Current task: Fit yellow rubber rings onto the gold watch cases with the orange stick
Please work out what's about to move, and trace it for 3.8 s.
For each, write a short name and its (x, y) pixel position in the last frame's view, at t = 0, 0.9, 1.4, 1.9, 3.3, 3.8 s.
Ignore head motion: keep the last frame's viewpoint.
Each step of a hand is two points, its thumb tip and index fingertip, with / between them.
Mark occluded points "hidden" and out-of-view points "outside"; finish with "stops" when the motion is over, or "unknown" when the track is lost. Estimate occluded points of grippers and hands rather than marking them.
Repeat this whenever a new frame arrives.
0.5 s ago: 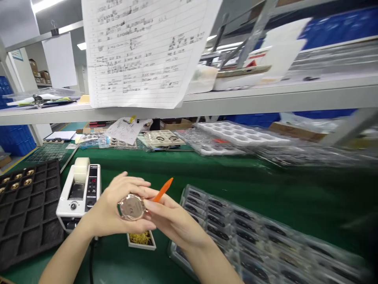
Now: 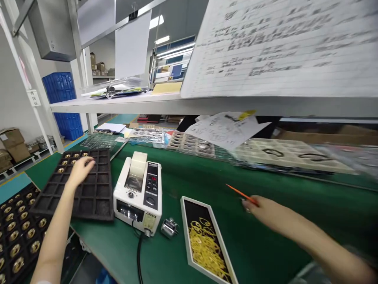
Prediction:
orange plastic stick: (243, 196) outside hidden outside hidden (291, 236)
gold watch case: (246, 205) outside stops
gold watch case: hidden (135, 157) (241, 178) (230, 178) (224, 185) (232, 188)
left hand: (95, 162)/(96, 160) (133, 152)/(132, 149) (229, 170)/(246, 158) (219, 171)/(233, 157) (250, 188)/(234, 179) (247, 192)/(245, 182)

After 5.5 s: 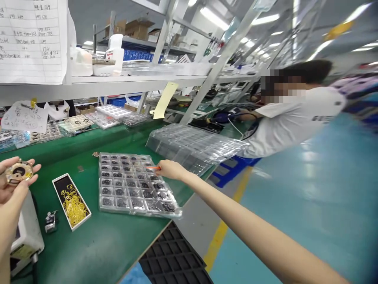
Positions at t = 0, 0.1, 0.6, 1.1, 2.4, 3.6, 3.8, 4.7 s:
orange plastic stick: (155, 168) (155, 172) (96, 168) (81, 161) (66, 174) (77, 190) (76, 191) (74, 192)
gold watch case: (19, 173) (26, 172) (41, 178) (54, 178) (51, 177) (51, 184) stops
left hand: (34, 175)/(17, 159) (40, 176)/(27, 160) (49, 181)/(45, 165) (57, 186)/(59, 165) (54, 175)/(53, 169) (54, 185)/(53, 176) stops
right hand: (152, 171)/(154, 168) (152, 175)/(154, 172) (82, 168)/(81, 179) (59, 169)/(64, 179) (61, 172)/(57, 172) (60, 176)/(53, 181) (58, 180)/(51, 183) (56, 179)/(52, 184)

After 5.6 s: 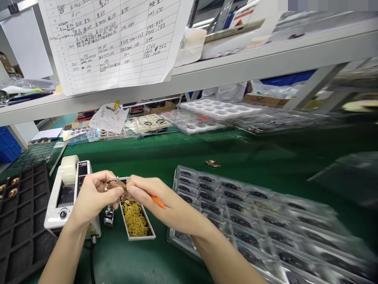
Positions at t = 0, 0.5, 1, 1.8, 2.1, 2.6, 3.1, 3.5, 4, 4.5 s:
orange plastic stick: (156, 200) (151, 177) (176, 190) (178, 183) (153, 182) (148, 191) (149, 189) (144, 185) (143, 184) (139, 167)
gold watch case: (117, 188) (118, 176) (105, 213) hidden (135, 208) (126, 213) (129, 210) (126, 204) (118, 216) (119, 172)
left hand: (131, 188)/(117, 191) (116, 173)/(124, 172) (128, 218)/(128, 197) (83, 228)/(84, 241) (116, 209)/(110, 230) (121, 196)/(117, 212) (119, 193)/(116, 211) (109, 187)/(104, 193) (142, 205)/(144, 185) (96, 212)/(97, 185)
right hand: (127, 186)/(140, 203) (123, 172)/(137, 192) (137, 189)/(142, 200) (149, 183)/(147, 194) (136, 190)/(144, 201) (139, 198)/(143, 207) (140, 197)/(145, 207) (137, 192)/(142, 203) (132, 195)/(120, 198) (128, 164)/(129, 172)

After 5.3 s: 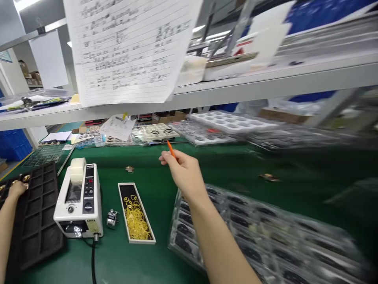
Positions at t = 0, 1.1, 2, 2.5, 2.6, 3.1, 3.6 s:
orange plastic stick: (172, 151) (155, 187) (141, 201) (196, 187) (193, 182) (185, 194) (138, 193)
gold watch case: (25, 186) (108, 173) (112, 175) (115, 181) (115, 182) (111, 184) (122, 185)
left hand: (35, 177)/(32, 176) (100, 170)/(107, 163) (107, 170)/(112, 164) (121, 180)/(117, 175) (123, 182)/(119, 173) (119, 177)/(117, 178) (125, 190)/(129, 171)
right hand: (163, 153)/(164, 164) (133, 180)/(125, 185) (125, 188)/(111, 186) (167, 175)/(162, 169) (164, 169)/(155, 166) (159, 179)/(141, 182) (129, 179)/(123, 181)

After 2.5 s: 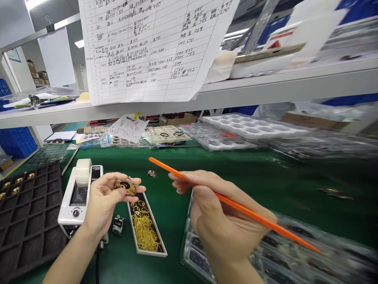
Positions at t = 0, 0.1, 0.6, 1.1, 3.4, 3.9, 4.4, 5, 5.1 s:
orange plastic stick: (232, 204) (225, 197) (215, 210) (151, 201) hidden (162, 188) (166, 186) (153, 191) (158, 190)
gold watch case: (125, 187) (125, 188) (120, 189) (132, 191) (114, 177) (128, 186) (134, 186) stops
left hand: (132, 186)/(127, 180) (135, 188)/(129, 178) (129, 182)/(127, 183) (135, 197)/(140, 176) (113, 183)/(120, 165) (130, 194)/(137, 169) (135, 196)/(142, 172) (135, 185)/(138, 174) (135, 184)/(138, 175)
right hand: (190, 185)/(186, 178) (185, 177)/(175, 174) (179, 188)/(156, 190) (141, 186)/(134, 187) unknown

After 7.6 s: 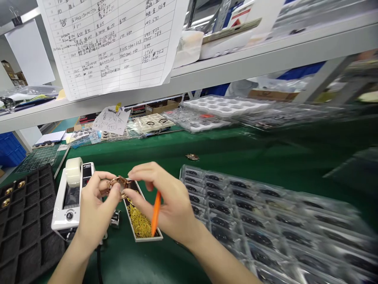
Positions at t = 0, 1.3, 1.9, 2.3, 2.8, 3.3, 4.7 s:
orange plastic stick: (156, 211) (153, 180) (203, 171) (197, 177) (154, 170) (143, 180) (139, 187)
gold watch case: (120, 185) (118, 178) (156, 158) (147, 168) (133, 181) (124, 193) (118, 203)
left hand: (119, 184)/(119, 181) (114, 179)/(124, 172) (99, 238)/(109, 239) (80, 235)/(80, 248) (106, 196)/(105, 216) (116, 190)/(118, 205) (136, 208)/(130, 189)
right hand: (130, 182)/(130, 184) (123, 175)/(132, 194) (155, 160)/(158, 170) (151, 169)/(154, 181) (146, 178)/(144, 184) (134, 189)/(137, 196) (127, 196)/(129, 204)

